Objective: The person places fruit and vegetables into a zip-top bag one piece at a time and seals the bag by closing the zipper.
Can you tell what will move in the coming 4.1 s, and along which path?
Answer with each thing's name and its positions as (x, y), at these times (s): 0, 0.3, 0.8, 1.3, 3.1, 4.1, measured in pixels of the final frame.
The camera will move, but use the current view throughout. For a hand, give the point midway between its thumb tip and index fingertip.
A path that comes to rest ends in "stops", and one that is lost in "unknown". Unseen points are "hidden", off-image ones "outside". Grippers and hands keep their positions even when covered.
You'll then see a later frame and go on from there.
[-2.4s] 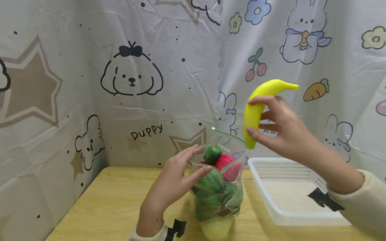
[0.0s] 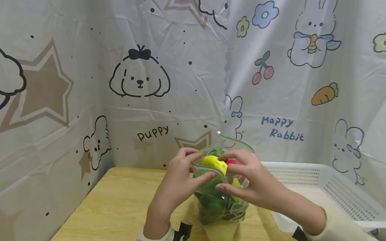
yellow banana: (221, 167) (227, 173) (228, 176) (232, 176) (220, 178) (229, 164)
clear zip-top bag of fruit and vegetables: (221, 190) (224, 192) (231, 189) (236, 186) (228, 189) (226, 186)
left hand: (206, 162) (203, 153) (185, 143) (206, 143) (192, 150) (185, 148)
right hand: (217, 184) (224, 168) (249, 176) (267, 188) (194, 149) (258, 151)

